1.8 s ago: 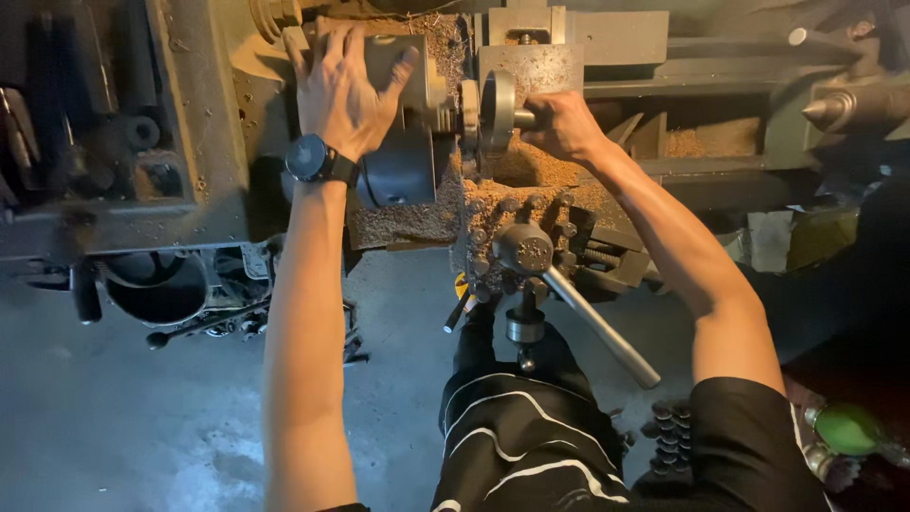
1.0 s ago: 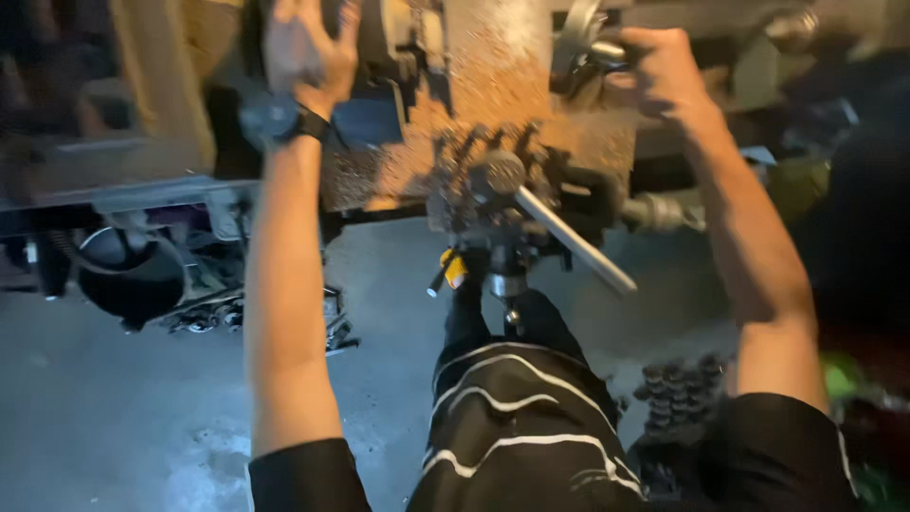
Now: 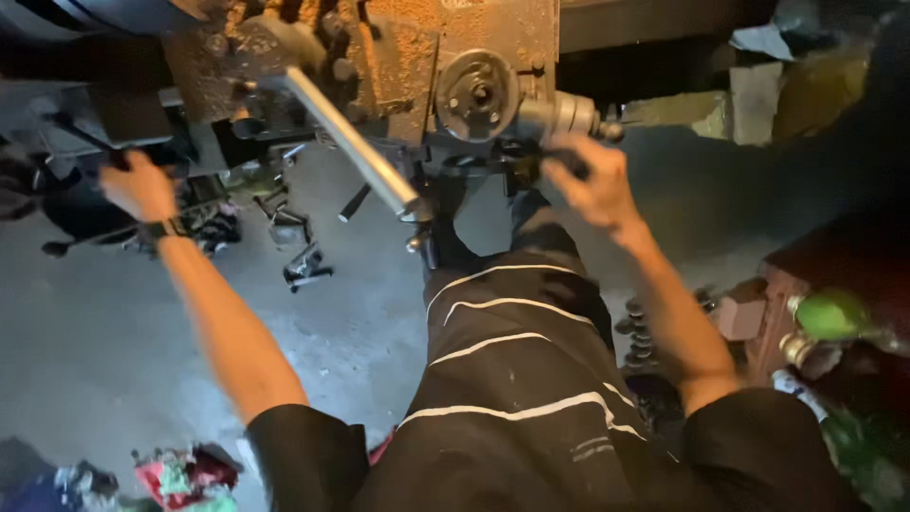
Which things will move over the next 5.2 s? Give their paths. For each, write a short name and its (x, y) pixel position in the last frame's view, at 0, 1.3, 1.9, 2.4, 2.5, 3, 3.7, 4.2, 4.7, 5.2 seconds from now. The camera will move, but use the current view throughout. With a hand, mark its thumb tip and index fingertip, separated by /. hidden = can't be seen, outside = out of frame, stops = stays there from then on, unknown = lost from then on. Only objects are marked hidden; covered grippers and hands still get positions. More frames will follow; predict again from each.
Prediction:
dark carriage handwheel: (483, 166) (499, 163) (508, 167) (503, 165) (498, 167) (505, 170) (495, 167) (483, 157) (488, 166) (488, 162)
left hand: (125, 145)/(122, 149) (496, 177)/(471, 147) (512, 165)/(494, 155) (502, 173)/(491, 170) (490, 176)/(473, 173) (499, 157)/(495, 147) (493, 167)/(475, 162) (528, 163)/(511, 155) (441, 225)/(416, 229) (449, 224)/(404, 208)
right hand: (544, 170)/(546, 150) (519, 140)/(521, 150) (521, 157)/(541, 150) (521, 175)/(523, 165) (518, 178)/(521, 168) (518, 159)/(519, 164) (505, 188)/(513, 178) (506, 142)/(514, 155) (520, 143)/(524, 156) (506, 161)/(527, 117)

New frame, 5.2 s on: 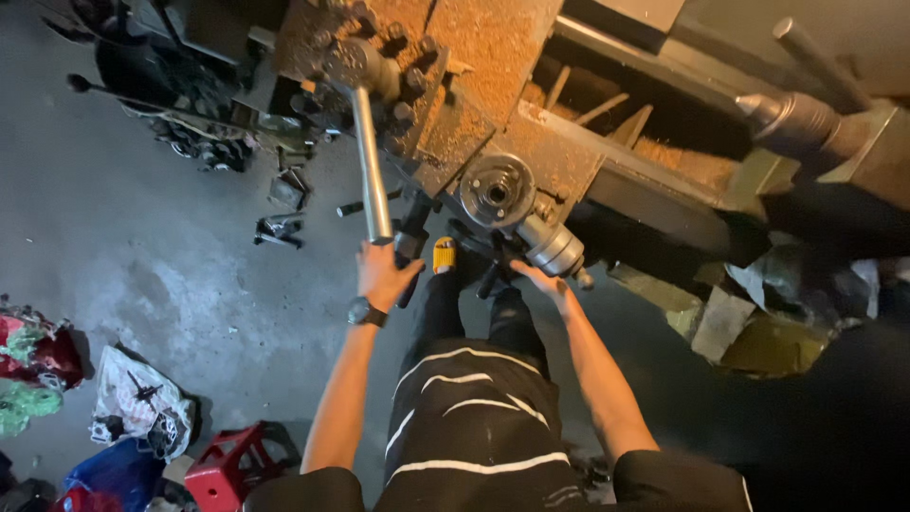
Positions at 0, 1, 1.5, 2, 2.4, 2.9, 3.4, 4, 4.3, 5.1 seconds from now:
left hand: (423, 273)/(395, 238) (465, 237)/(458, 236) (496, 244)/(454, 237) (469, 237)/(460, 239) (492, 242)/(448, 230) (480, 237)/(471, 225) (407, 262)/(389, 242) (397, 261)/(389, 246) (456, 275)/(454, 251) (503, 250)/(499, 249)
right hand: (498, 252)/(536, 229) (524, 248)/(525, 236) (479, 261)/(494, 255) (534, 241)/(520, 238) (478, 271)/(495, 258) (500, 248)/(520, 257) (460, 247)/(490, 257) (496, 237)/(512, 246) (508, 247)/(510, 247) (513, 244)/(501, 261)

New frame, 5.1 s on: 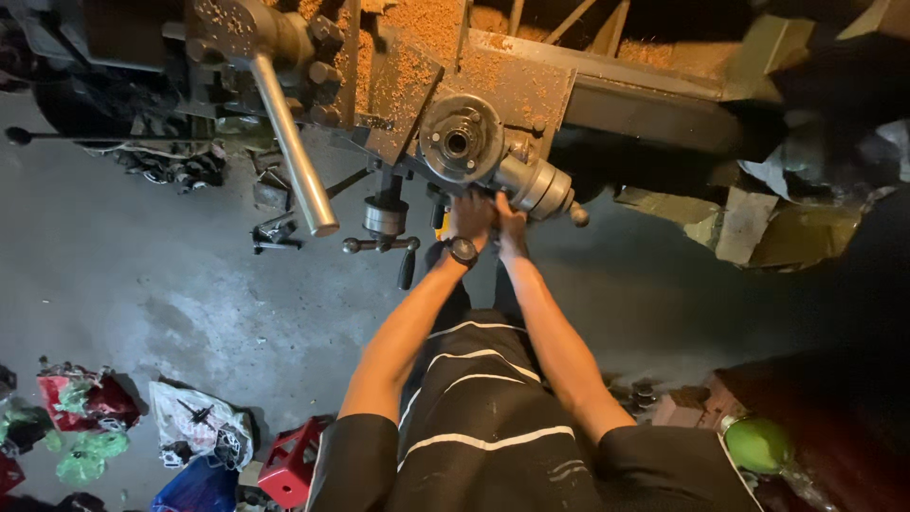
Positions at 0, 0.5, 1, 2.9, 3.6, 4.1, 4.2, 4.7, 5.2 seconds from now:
round steel drum with hub shaft: (461, 139) (461, 139) (461, 139) (461, 139) (496, 137) outside outside outside outside
short black switch lever: (71, 47) (71, 47) (71, 47) (50, 45) (56, 40) stops
dark carriage handwheel: (469, 203) (473, 206) (467, 201) (408, 183) (408, 183) hidden hidden hidden hidden
left hand: (491, 204)/(486, 205) (460, 233)/(462, 218) (490, 214)/(486, 212) (74, 75)/(24, 25) outside outside outside outside outside
right hand: (501, 195)/(493, 217) (499, 202)/(505, 199) (498, 195)/(503, 208) (449, 215)/(444, 208) (485, 156)/(533, 138) outside outside outside outside

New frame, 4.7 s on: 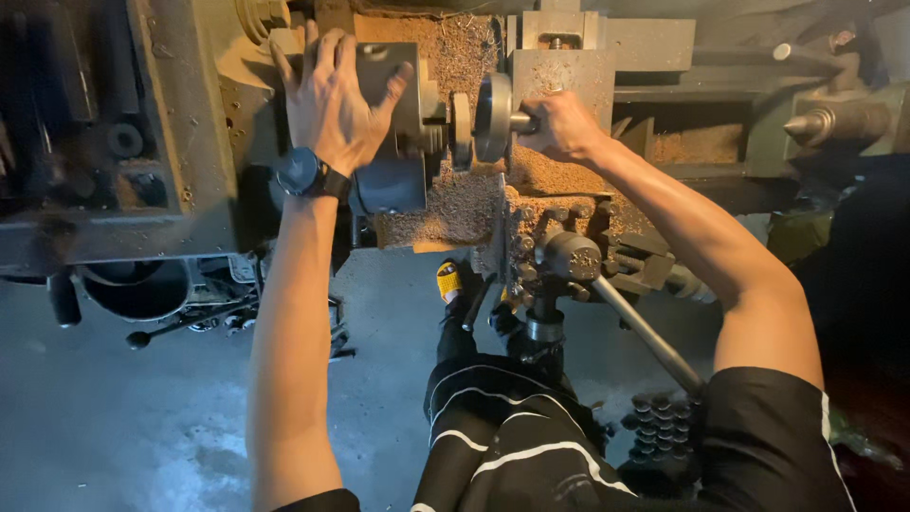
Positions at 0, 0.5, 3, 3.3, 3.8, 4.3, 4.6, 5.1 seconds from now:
round steel drum with hub shaft: (496, 118) (481, 121) (616, 265) stops
lathe chuck: (387, 125) (390, 115) (411, 185) stops
dark carriage handwheel: hidden hidden (585, 302) (574, 308) (624, 313) (605, 309) stops
cross-slide crank with dial: (540, 353) (540, 353) (522, 351) (537, 346) (519, 350) stops
left hand: (410, 81)/(355, 43) (415, 99)/(357, 45) (552, 355)/(503, 348) (592, 344)/(581, 338) (619, 293)/(596, 300) (573, 285)/(564, 291) (589, 291)/(553, 298) (575, 292)/(551, 296)
right hand: (519, 128)/(521, 130) (514, 131)/(507, 129) (595, 301)/(598, 307) (585, 320)/(577, 313) (611, 321)/(609, 310) (629, 280)/(611, 275) (602, 304)/(590, 292) (616, 306)/(607, 289)

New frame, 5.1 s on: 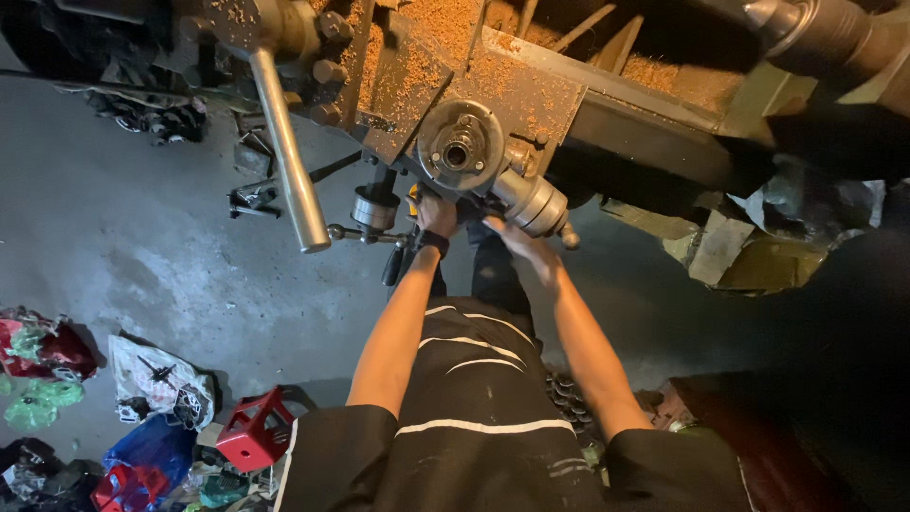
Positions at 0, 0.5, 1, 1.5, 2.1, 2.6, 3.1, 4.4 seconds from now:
round steel drum with hub shaft: (459, 145) (459, 145) (459, 145) (459, 145) (459, 145) (459, 145) (459, 135) outside
dark carriage handwheel: (466, 209) (463, 210) (462, 206) (455, 214) (461, 195) (405, 195) stops
left hand: (452, 194)/(431, 192) (455, 197)/(432, 194) (453, 192)/(413, 181) (442, 179)/(442, 187) (162, 106)/(148, 109) outside outside outside
right hand: (477, 218)/(483, 200) (464, 216)/(484, 195) (473, 226)/(477, 203) (491, 237)/(475, 219) (440, 206)/(468, 213) (452, 239)/(459, 239) (417, 148)/(460, 140) outside

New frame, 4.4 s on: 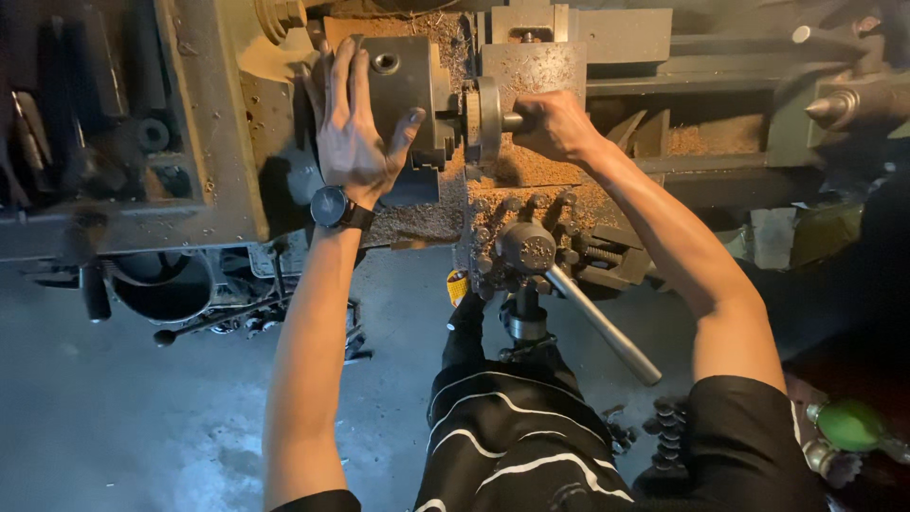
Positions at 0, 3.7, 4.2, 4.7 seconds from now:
round steel drum with hub shaft: (489, 119) (655, 269) stops
lathe chuck: (398, 118) (391, 187) stops
square tool post with long steel handle: (528, 249) (587, 250) (591, 261) (590, 252)
left hand: (420, 119)/(364, 52) (533, 279)/(537, 232) (546, 373)/(526, 318) (372, 337)/(344, 325)
right hand: (522, 118)/(513, 116) (593, 292)/(642, 277) (660, 263)/(645, 238) (728, 260)/(791, 241)

